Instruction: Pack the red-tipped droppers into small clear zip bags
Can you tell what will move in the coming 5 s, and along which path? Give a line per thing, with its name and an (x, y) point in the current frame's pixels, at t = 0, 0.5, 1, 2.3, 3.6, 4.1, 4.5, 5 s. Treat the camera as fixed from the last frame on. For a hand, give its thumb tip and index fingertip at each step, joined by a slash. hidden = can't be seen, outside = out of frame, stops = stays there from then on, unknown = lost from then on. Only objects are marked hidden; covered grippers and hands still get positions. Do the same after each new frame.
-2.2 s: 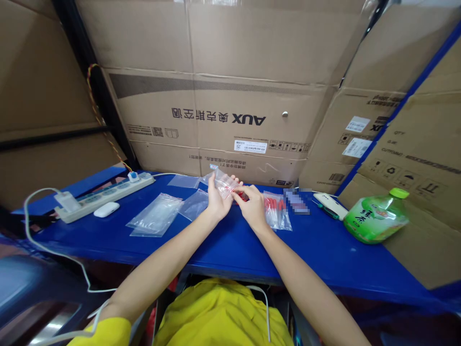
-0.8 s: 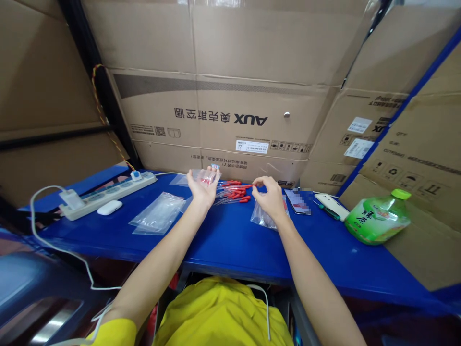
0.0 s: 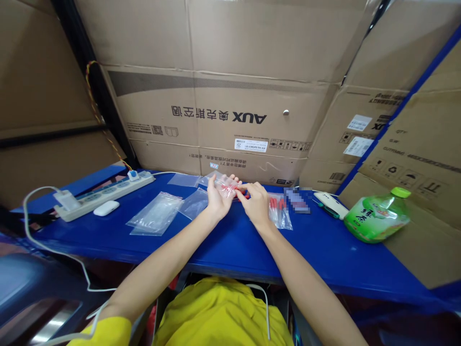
small clear zip bag: (218, 183) (219, 184) (207, 180) (218, 184) (210, 180) (201, 178) (208, 179) (219, 182)
red-tipped dropper: hidden hidden (237, 198) (228, 190) hidden hidden hidden hidden
red-tipped dropper: hidden hidden hidden hidden (237, 201) (241, 187) (230, 186) (229, 188)
left hand: (216, 174)/(225, 175) (216, 175)/(224, 175) (202, 173)/(209, 172) (218, 177)/(225, 177) (211, 173)/(217, 169) (198, 171)/(205, 166) (205, 173)/(211, 171) (221, 178)/(225, 175)
right hand: (238, 190)/(236, 191) (240, 190)/(234, 187) (249, 200)/(246, 197) (233, 195)/(229, 194) (246, 203)/(244, 200) (250, 190)/(248, 190) (238, 190)/(237, 189) (233, 193)/(230, 190)

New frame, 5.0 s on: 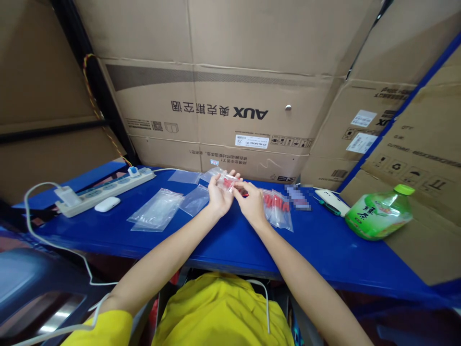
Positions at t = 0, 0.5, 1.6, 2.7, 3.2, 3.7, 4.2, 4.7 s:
small clear zip bag: (219, 179) (220, 180) (197, 172) (221, 178) (225, 179) (228, 176) (242, 186) (240, 194)
red-tipped dropper: hidden hidden (247, 179) (229, 186) (230, 184) hidden hidden hidden
left hand: (222, 174)/(226, 172) (223, 175)/(226, 172) (193, 167)/(199, 165) (226, 175)/(230, 173) (228, 176)/(234, 172) (231, 174)/(237, 168) (235, 170)/(230, 162) (247, 178)/(244, 180)
right hand: (234, 189)/(230, 187) (236, 186)/(242, 190) (254, 181)/(251, 179) (233, 189)/(231, 190) (237, 186)/(246, 183) (245, 179)/(248, 181) (253, 177)/(253, 168) (248, 180)/(247, 175)

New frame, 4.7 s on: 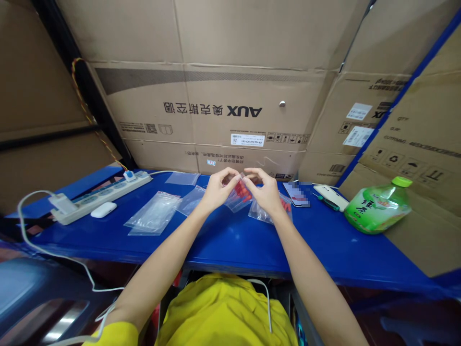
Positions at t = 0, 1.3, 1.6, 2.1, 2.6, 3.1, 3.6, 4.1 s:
right hand: (244, 179)/(244, 174) (243, 182)/(244, 186) (242, 183)/(245, 187) (242, 183)/(245, 186) (242, 183)/(244, 186) (243, 182)/(244, 184) (248, 177)/(250, 182) (244, 182)/(245, 183)

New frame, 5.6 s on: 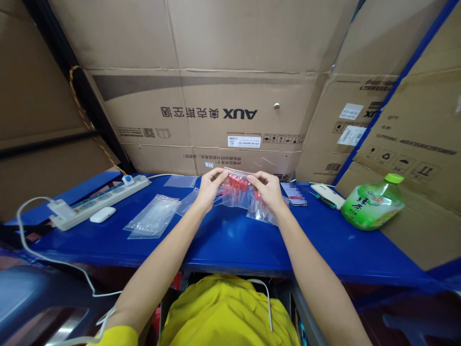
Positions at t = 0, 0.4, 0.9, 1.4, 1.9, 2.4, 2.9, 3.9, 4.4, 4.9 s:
small clear zip bag: (235, 189) (234, 197) (234, 201) (259, 204) (263, 205) stops
small clear zip bag: (187, 203) (187, 203) (187, 203) (187, 203) (193, 205) (189, 211) (190, 197) (207, 184) (212, 182) (213, 180)
left hand: (230, 172)/(230, 175) (238, 177)/(236, 182) (243, 183)/(242, 186) (215, 178)/(213, 176) (202, 197)/(202, 193) (199, 197)/(202, 193) (210, 174)/(206, 172) (222, 172)/(218, 181) (222, 175)/(220, 181) (227, 178)/(223, 185)
right hand: (246, 177)/(249, 184) (240, 182)/(241, 185) (239, 185)/(242, 190) (263, 189)/(265, 192) (226, 179)/(223, 180) (202, 195)/(206, 191) (214, 182)/(212, 186) (220, 177)/(221, 180) (227, 175)/(226, 179) (229, 181)/(228, 177)

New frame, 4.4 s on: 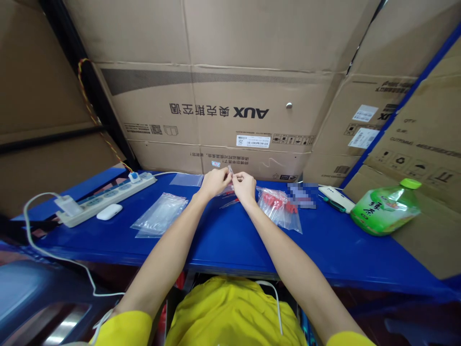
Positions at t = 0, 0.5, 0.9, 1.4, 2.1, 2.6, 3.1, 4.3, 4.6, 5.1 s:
small clear zip bag: (226, 182) (228, 179) (240, 164) (216, 171) (207, 174) (191, 173) (215, 174) (192, 173) (199, 175) (213, 175)
red-tipped dropper: hidden hidden hidden hidden (234, 201) (233, 176) (226, 178) hidden hidden hidden
left hand: (230, 174)/(228, 180) (236, 178)/(231, 184) (236, 165)/(239, 182) (223, 165)/(230, 166) (213, 164)/(214, 165) (193, 163)/(198, 163) (222, 167)/(227, 165) (195, 164)/(196, 165) (204, 165)/(206, 166) (222, 170)/(228, 166)
right hand: (235, 175)/(234, 178) (237, 181)/(236, 177) (245, 172)/(247, 171) (232, 178)/(235, 176) (248, 201)/(239, 196) (243, 179)/(240, 179) (231, 180)/(230, 179) (238, 185)/(236, 184) (232, 183)/(230, 181) (229, 183)/(227, 182)

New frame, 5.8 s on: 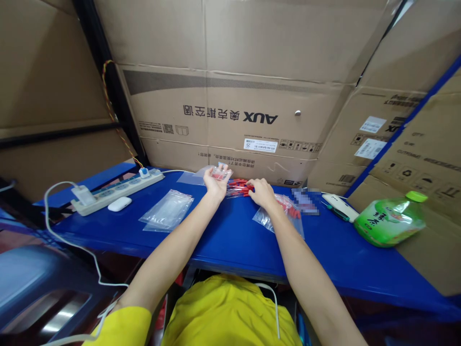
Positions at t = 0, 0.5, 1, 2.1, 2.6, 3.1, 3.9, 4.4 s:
small clear zip bag: (212, 174) (209, 173) (207, 173) (222, 174) (212, 173) (206, 172) (222, 174) (224, 174)
red-tipped dropper: hidden (242, 189) (242, 179) (229, 179) hidden hidden hidden hidden
red-tipped dropper: hidden hidden hidden hidden (243, 186) (245, 174) (236, 177) (234, 178)
left hand: (214, 168)/(216, 167) (211, 167)/(212, 168) (207, 166)/(209, 167) (227, 170)/(231, 167) (213, 167)/(217, 164) (208, 165)/(209, 167) (225, 168)/(229, 165) (231, 172)/(237, 165)
right hand: (250, 190)/(246, 185) (253, 190)/(247, 186) (252, 181)/(248, 179) (233, 181)/(231, 180) (251, 188)/(247, 183) (251, 179)/(249, 178) (240, 179)/(239, 181) (241, 181)/(238, 180)

